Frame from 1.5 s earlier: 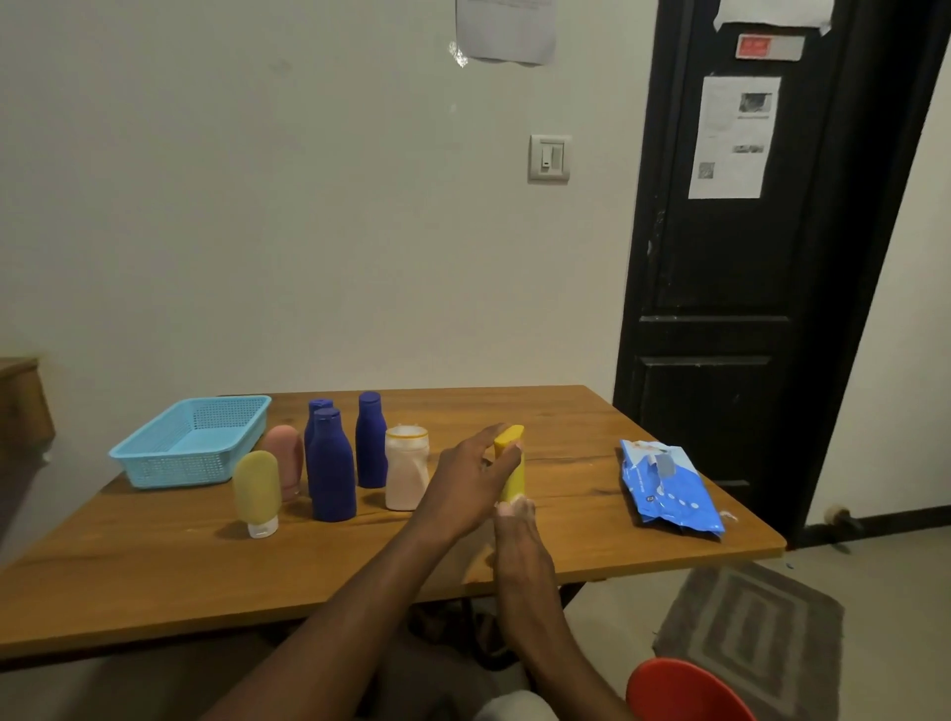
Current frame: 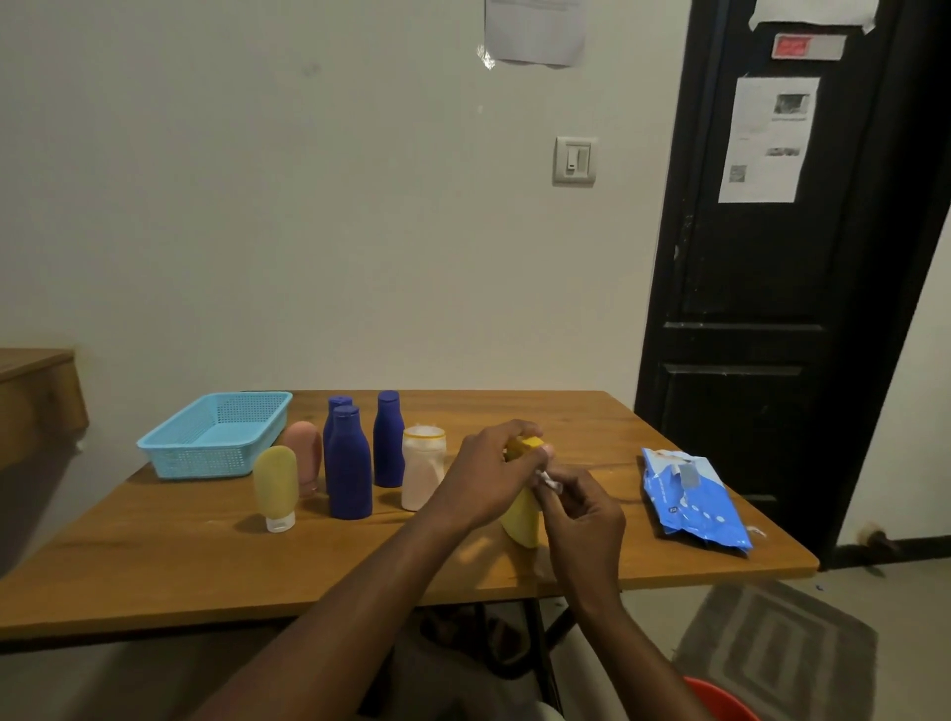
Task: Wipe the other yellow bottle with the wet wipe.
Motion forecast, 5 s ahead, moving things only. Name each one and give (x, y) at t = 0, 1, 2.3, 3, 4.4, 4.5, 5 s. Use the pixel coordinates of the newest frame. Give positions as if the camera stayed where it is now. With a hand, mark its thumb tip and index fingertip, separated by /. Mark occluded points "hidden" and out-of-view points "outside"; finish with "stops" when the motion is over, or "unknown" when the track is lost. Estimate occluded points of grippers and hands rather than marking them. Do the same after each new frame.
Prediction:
yellow bottle: (522, 502) (519, 500) (508, 490) (497, 494) (486, 493) (482, 490) (467, 418)
white wet wipe: (548, 479) hidden (524, 518) (511, 534) (513, 529) (507, 523) (495, 452)
left hand: (548, 442)/(545, 428) (529, 447)/(538, 419) (512, 443)/(519, 420) (502, 454)/(514, 423) (498, 451)/(509, 420) (495, 448)/(505, 419) (476, 386)/(492, 370)
right hand: (539, 483)/(537, 470) (530, 459)/(525, 437) (529, 500)/(501, 493) (518, 516)/(504, 510) (513, 523)/(512, 502) (510, 514)/(507, 494) (504, 449)/(496, 431)

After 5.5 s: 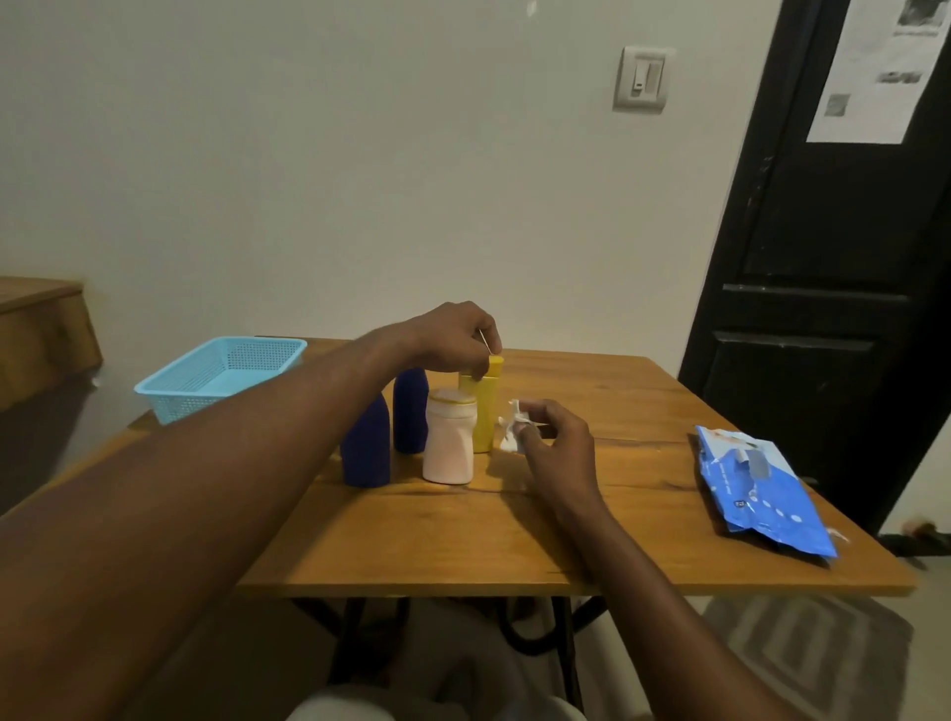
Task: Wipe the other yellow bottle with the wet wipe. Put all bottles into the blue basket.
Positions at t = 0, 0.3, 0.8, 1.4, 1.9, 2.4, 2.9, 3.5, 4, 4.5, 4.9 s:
white wet wipe: (510, 428) (515, 437) (521, 443) (454, 364) (383, 368) (375, 372) (442, 380) (497, 408) (553, 483) (555, 495) (555, 495)
left hand: (481, 374)/(496, 354) (483, 373)/(499, 352) (476, 352)/(492, 322) (360, 354)/(389, 315) (376, 391)/(353, 340) (378, 385)/(346, 334) (384, 390)/(355, 350) (479, 391)/(472, 367) (547, 506)/(541, 455) (486, 418)/(482, 390) (330, 354)/(336, 332)
right hand: (524, 418)/(517, 399) (526, 429)/(518, 411) (531, 434)/(523, 423) (450, 361)/(433, 337) (386, 362)/(360, 349) (374, 368)/(352, 360) (448, 376)/(418, 362) (513, 390)/(499, 382) (572, 472)/(553, 457) (493, 390)/(489, 383) (371, 348)/(376, 334)

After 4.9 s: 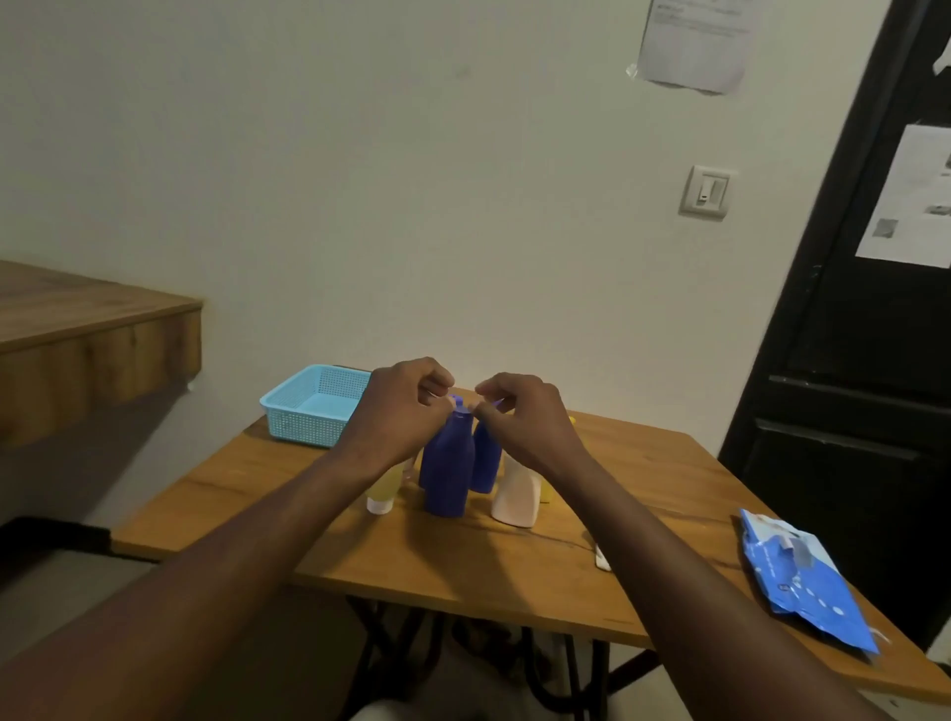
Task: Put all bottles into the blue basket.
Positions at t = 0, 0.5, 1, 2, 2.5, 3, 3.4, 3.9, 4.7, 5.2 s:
dark blue bottle: (450, 465) (448, 453) (381, 347) (308, 361) (304, 358) (307, 356) (302, 337) stops
dark blue bottle: (428, 464) (428, 464) (428, 464) (428, 464) (428, 464) (428, 464) (428, 464) (428, 464) (411, 322) (354, 359)
left hand: (446, 399)/(452, 382) (444, 408)/(458, 396) (385, 308)/(400, 298) (309, 353)/(321, 332) (304, 355)/(319, 333) (308, 361)/(319, 330) (347, 338)/(354, 304) (442, 392)/(450, 359) (409, 316)/(399, 283) (348, 357)/(346, 342)
right hand: (477, 399)/(479, 387) (460, 399)/(466, 394) (405, 301)/(413, 299) (327, 332)/(337, 339) (327, 334)/(339, 340) (330, 332)/(340, 335) (362, 311)/(362, 315) (466, 389)/(457, 375) (421, 281)/(419, 281) (365, 330)/(365, 331)

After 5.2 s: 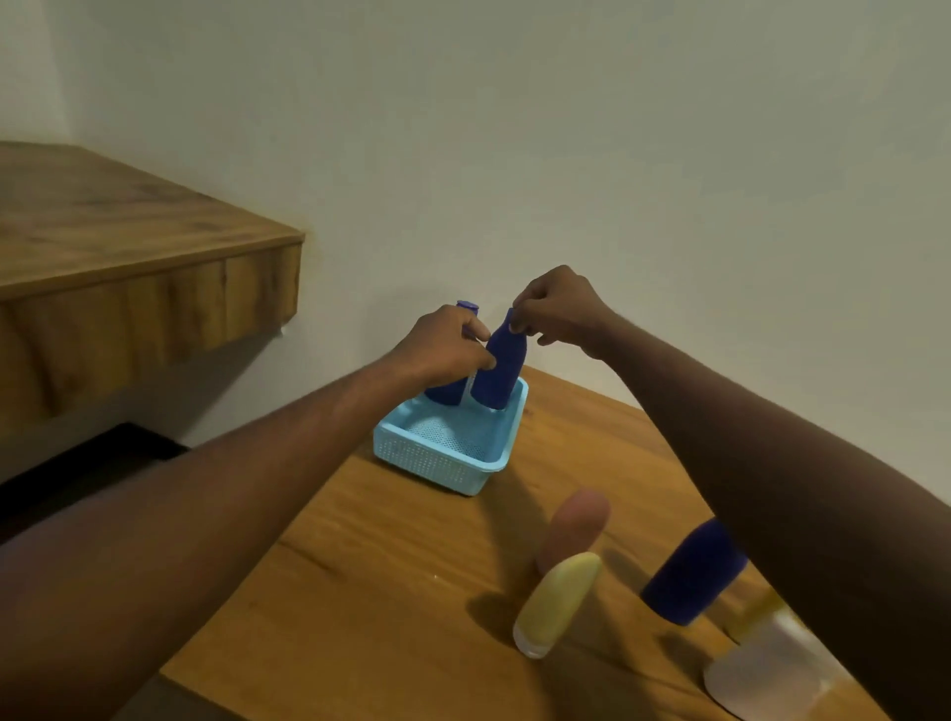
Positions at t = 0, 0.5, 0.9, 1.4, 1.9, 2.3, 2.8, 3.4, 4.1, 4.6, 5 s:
yellow bottle: (758, 612) (758, 612) (758, 612) (758, 612) (758, 612) (758, 612) (758, 612) (758, 612) (758, 612) (828, 605) (754, 410)
dark blue bottle: (695, 571) (695, 571) (695, 571) (725, 582) (716, 473) (500, 357) (437, 370) (460, 381) stops
left hand: (492, 361)/(490, 337) (494, 386)/(491, 356) (554, 359)/(551, 327) (726, 521)/(720, 482) (670, 440)/(666, 398) (465, 340)/(480, 326) (414, 366)/(427, 361) (466, 366)/(487, 355) (803, 562)/(795, 490) (845, 593)/(844, 548) (718, 398)/(717, 367)
right hand: (521, 323)/(517, 323) (509, 333)/(506, 332) (570, 317)/(565, 309) (769, 544)/(726, 494) (724, 418)/(703, 384) (529, 297)/(523, 274) (454, 339)/(454, 312) (507, 339)/(497, 320) (821, 520)/(792, 488) (842, 573)/(823, 533) (785, 365)/(777, 338)

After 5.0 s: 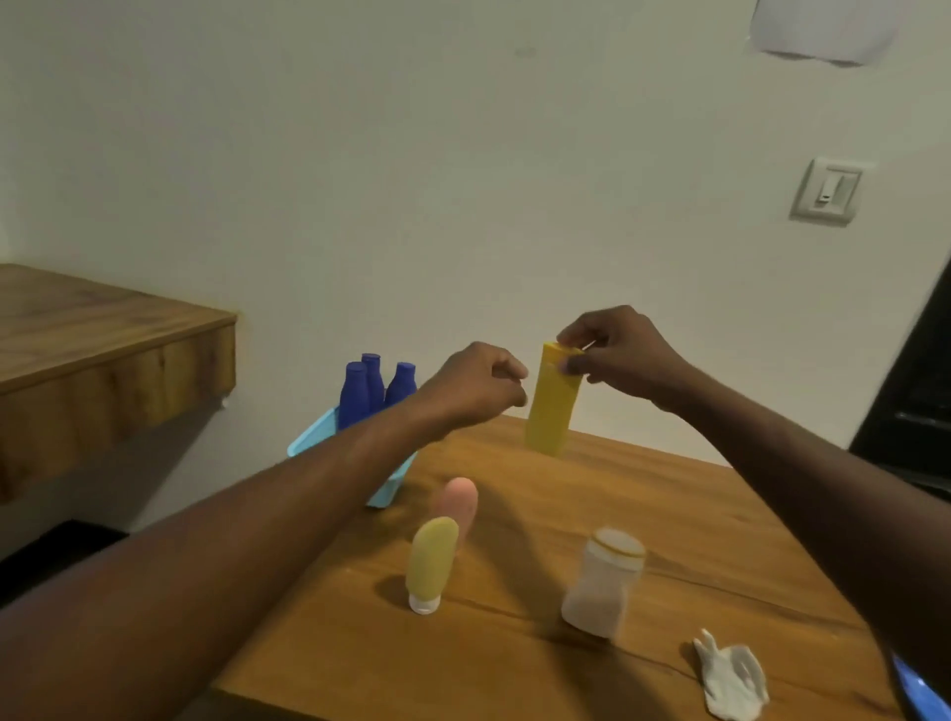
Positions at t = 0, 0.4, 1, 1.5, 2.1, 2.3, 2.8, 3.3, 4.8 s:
yellow bottle: (553, 398) (413, 385) (387, 403) (382, 408) (367, 409) stops
white bottle with yellow rim: (602, 583) (602, 583) (602, 583) (602, 583) (602, 583) (602, 583) (598, 558) (399, 392) (314, 417)
left hand: (523, 393)/(526, 373) (399, 382)/(405, 370) (378, 413)/(382, 398) (384, 419)/(387, 403) (481, 426)/(489, 412) (551, 483)/(556, 465) (593, 522)/(593, 486) (404, 361)/(394, 342) (366, 410)/(372, 387)
right hand: (567, 364)/(563, 347) (425, 359)/(426, 336) (398, 377)/(399, 362) (398, 385)/(398, 370) (500, 418)/(493, 416) (565, 496)/(555, 478) (607, 533)/(589, 498) (406, 367)/(412, 344) (390, 405)/(386, 395)

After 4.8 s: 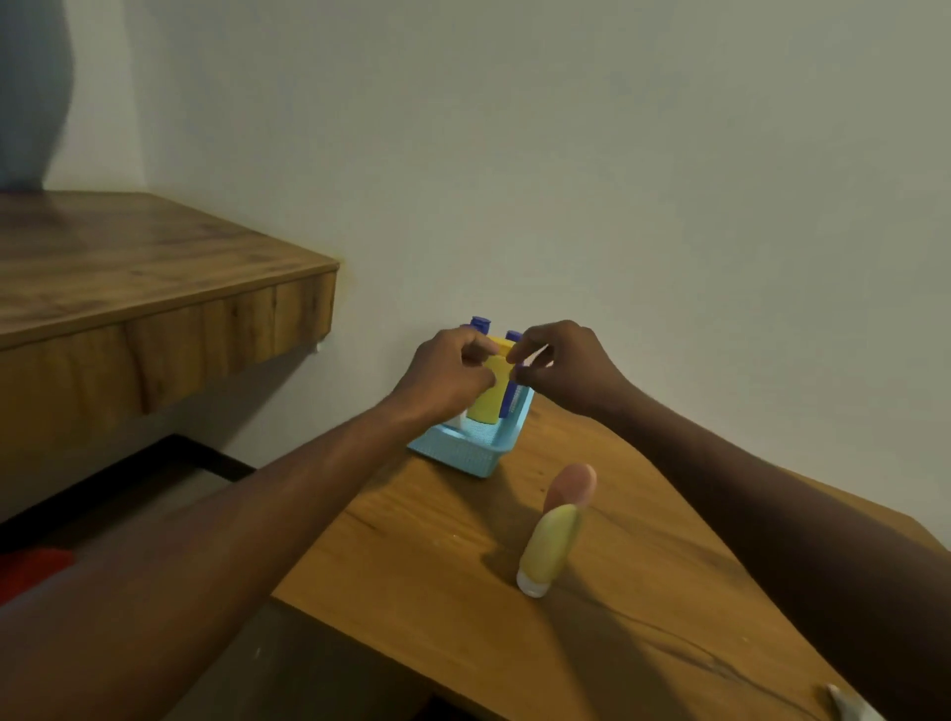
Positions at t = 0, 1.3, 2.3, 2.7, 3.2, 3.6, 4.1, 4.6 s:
pale yellow squeeze bottle: (548, 549) (543, 414) (491, 400) (488, 404) (483, 411) stops
pink squeeze bottle: (569, 491) (569, 491) (569, 491) (569, 491) (570, 493) (511, 383) (441, 392) (439, 394)
left hand: (491, 378)/(498, 354) (536, 374)/(540, 360) (481, 396)/(486, 386) (507, 407)/(516, 393) (568, 466)/(571, 441) (496, 377)/(504, 358) (426, 378)/(434, 370) (429, 377)/(432, 384)
right hand: (516, 376)/(511, 365) (562, 384)/(561, 376) (498, 377)/(503, 366) (543, 424)/(542, 422) (573, 464)/(565, 453) (514, 352)/(520, 344) (444, 371)/(448, 363) (441, 370)/(444, 355)

